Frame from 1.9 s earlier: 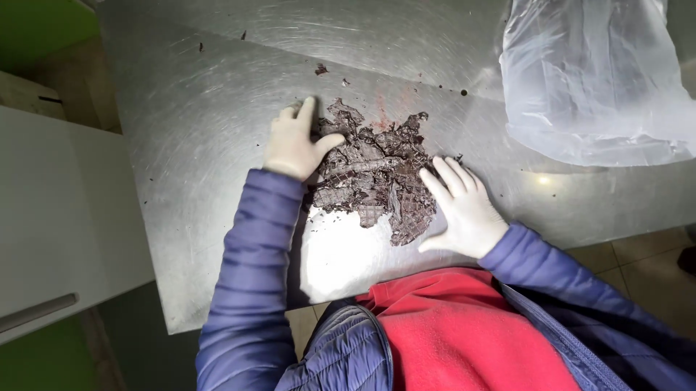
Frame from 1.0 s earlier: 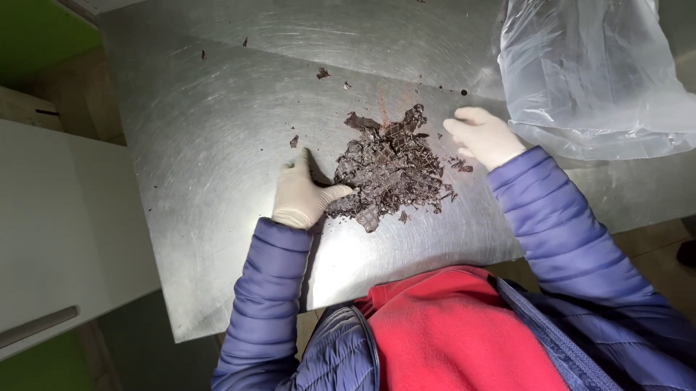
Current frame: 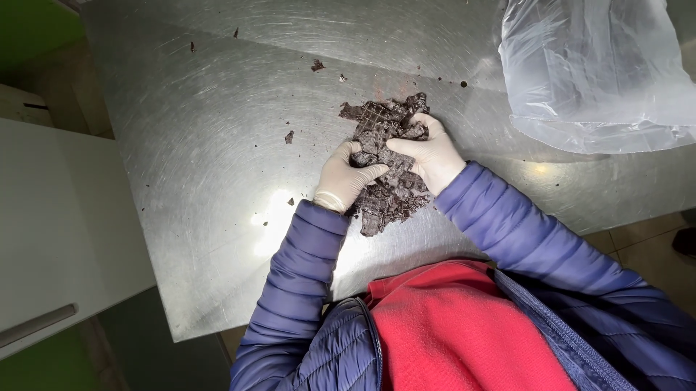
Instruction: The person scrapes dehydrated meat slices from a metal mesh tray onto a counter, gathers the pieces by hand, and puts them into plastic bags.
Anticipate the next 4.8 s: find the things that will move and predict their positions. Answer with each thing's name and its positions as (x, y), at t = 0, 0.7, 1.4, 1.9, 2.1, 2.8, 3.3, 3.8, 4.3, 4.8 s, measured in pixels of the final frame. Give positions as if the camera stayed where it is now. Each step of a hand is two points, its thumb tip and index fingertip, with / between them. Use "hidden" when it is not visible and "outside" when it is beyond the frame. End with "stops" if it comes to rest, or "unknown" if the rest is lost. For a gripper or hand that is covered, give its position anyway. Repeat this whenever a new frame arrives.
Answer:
large translucent plastic bag: (594, 72) (594, 72) (594, 72) (600, 3) outside (586, 42) stops
pile of dried meat scraps: (387, 168) (423, 92) (423, 92) (423, 92) (423, 92) (423, 92) (402, 138) (392, 138) (396, 131) (396, 131)
bunch of large dried meat slices: (386, 150) (401, 149) (564, 174) (587, 82) stops
left hand: (386, 167)/(372, 150) (349, 148)/(340, 131) (530, 109)/(540, 52) (605, 38)/(619, 6) (595, 44)/(616, 9) (359, 36)/(352, 18) (373, 69)/(357, 41) (270, 33)/(254, 11) (335, 84)/(327, 68) (286, 112)/(283, 97)
right hand: (393, 143)/(406, 114) (412, 135)/(421, 110) (586, 168)/(576, 148) (617, 54)/(591, 45) (610, 21)/(596, 5) (606, 42)/(645, 17) (454, 101)/(449, 82) (396, 120)/(393, 103) (461, 122)/(456, 108) (451, 161)/(452, 139)

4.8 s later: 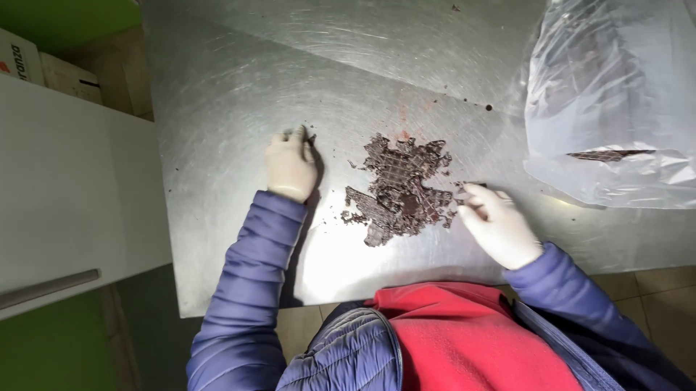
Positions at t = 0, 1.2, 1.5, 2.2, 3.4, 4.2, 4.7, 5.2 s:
pile of dried meat scraps: (400, 191) (391, 200) (396, 205) (397, 192) (392, 187) (412, 178) stops
bunch of dried meat pieces: hidden hidden hidden (387, 188) (389, 185) (548, 210) (564, 198) (580, 186)
left hand: (304, 142)/(303, 126) (370, 222)/(337, 169) (368, 244)/(364, 158) (388, 218)/(371, 179) (405, 213)/(390, 197) (425, 173)/(426, 161) (405, 172)/(405, 161) (391, 170)/(387, 155)
right hand: (463, 211)/(467, 188) (428, 199)/(434, 157) (411, 254)/(429, 168) (416, 199)/(417, 168) (403, 185)/(393, 180) (562, 221)/(541, 198) (692, 74)/(650, 75) outside

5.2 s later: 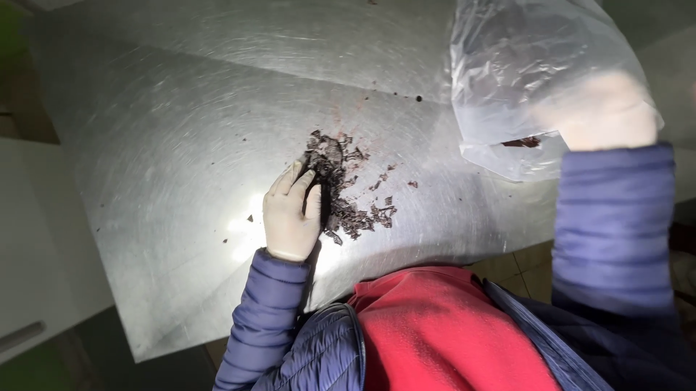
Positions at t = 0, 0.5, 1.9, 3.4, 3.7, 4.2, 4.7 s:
pile of dried meat scraps: (343, 187) (334, 218) (330, 213) (328, 205) (328, 205) (328, 205) (336, 206)
bunch of dried meat pieces: (494, 170) (505, 157) stops
left hand: (317, 185)/(311, 171) (330, 175)/(320, 151) (326, 227)/(321, 202) (317, 213)/(299, 184) (308, 218)/(287, 190) (287, 222)/(271, 202) (322, 230)/(308, 204)
right hand: (626, 52)/(614, 48) (400, 236)/(401, 195) (334, 230)/(318, 196) (526, 142)/(520, 133) (548, 98)/(559, 90) (531, 134)/(527, 121) (386, 201)/(381, 171)

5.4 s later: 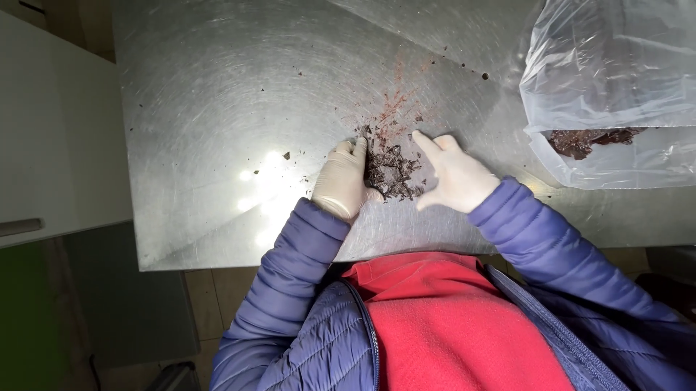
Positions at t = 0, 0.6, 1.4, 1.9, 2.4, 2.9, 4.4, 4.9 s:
pile of dried meat scraps: (389, 171) (389, 167) (387, 159) (390, 158) (395, 156) (407, 152) hidden hidden
left hand: (379, 199)/(361, 137) (391, 180)/(386, 163) (339, 165)/(334, 149) (339, 168)/(333, 153) (332, 164)/(324, 144) (398, 178)/(375, 136) unknown
right hand: (418, 212)/(416, 135) (386, 184)/(386, 162) (429, 141)/(419, 135) (430, 148)/(411, 134) (416, 162)/(403, 129) (474, 122)/(467, 107) outside outside

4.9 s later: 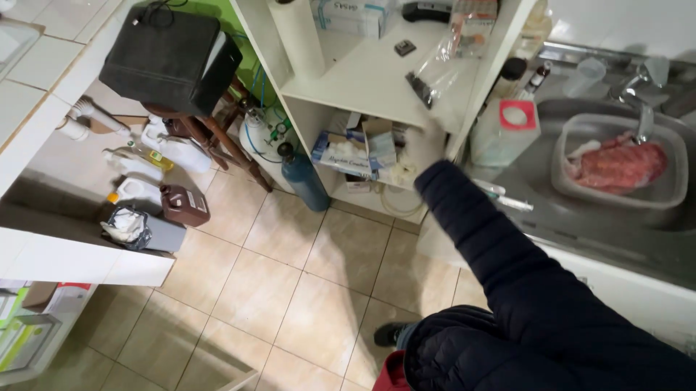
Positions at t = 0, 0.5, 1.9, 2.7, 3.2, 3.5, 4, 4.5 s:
small clear plastic bag with meat crumbs: (435, 72) hidden hidden outside outside outside outside outside
right hand: (412, 130)/(417, 107) (442, 168)/(434, 161) unknown

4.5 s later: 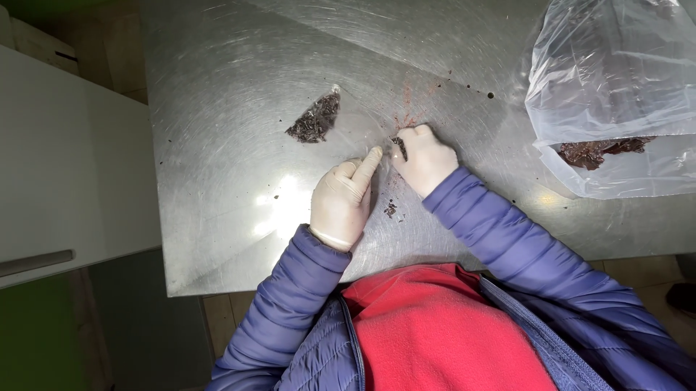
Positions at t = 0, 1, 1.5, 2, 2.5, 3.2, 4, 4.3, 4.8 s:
small clear plastic bag with meat crumbs: (332, 130) (336, 123) (340, 104) (286, 73) (302, 89) (318, 116) (329, 125) (328, 116) (328, 85)
pile of dried meat scraps: (399, 149) (390, 153) (389, 174) (389, 174) (384, 155) (395, 158) (383, 149) (373, 129) (388, 153)
left hand: (366, 179)/(378, 149) (384, 170)/(382, 165) (348, 125)/(333, 120) (247, 68)/(228, 63) (272, 96)/(258, 90) (352, 144)/(344, 146) (376, 169)/(371, 169) (362, 145)/(361, 148) (332, 102)/(329, 105)
right hand: (395, 148)/(405, 142) (396, 136)/(382, 129) (404, 43)/(374, 90) (429, 111)/(445, 42) (376, 170)/(371, 135) (407, 139)/(416, 147) (386, 164)/(363, 130) (366, 104)/(354, 101) (341, 96)/(333, 68)

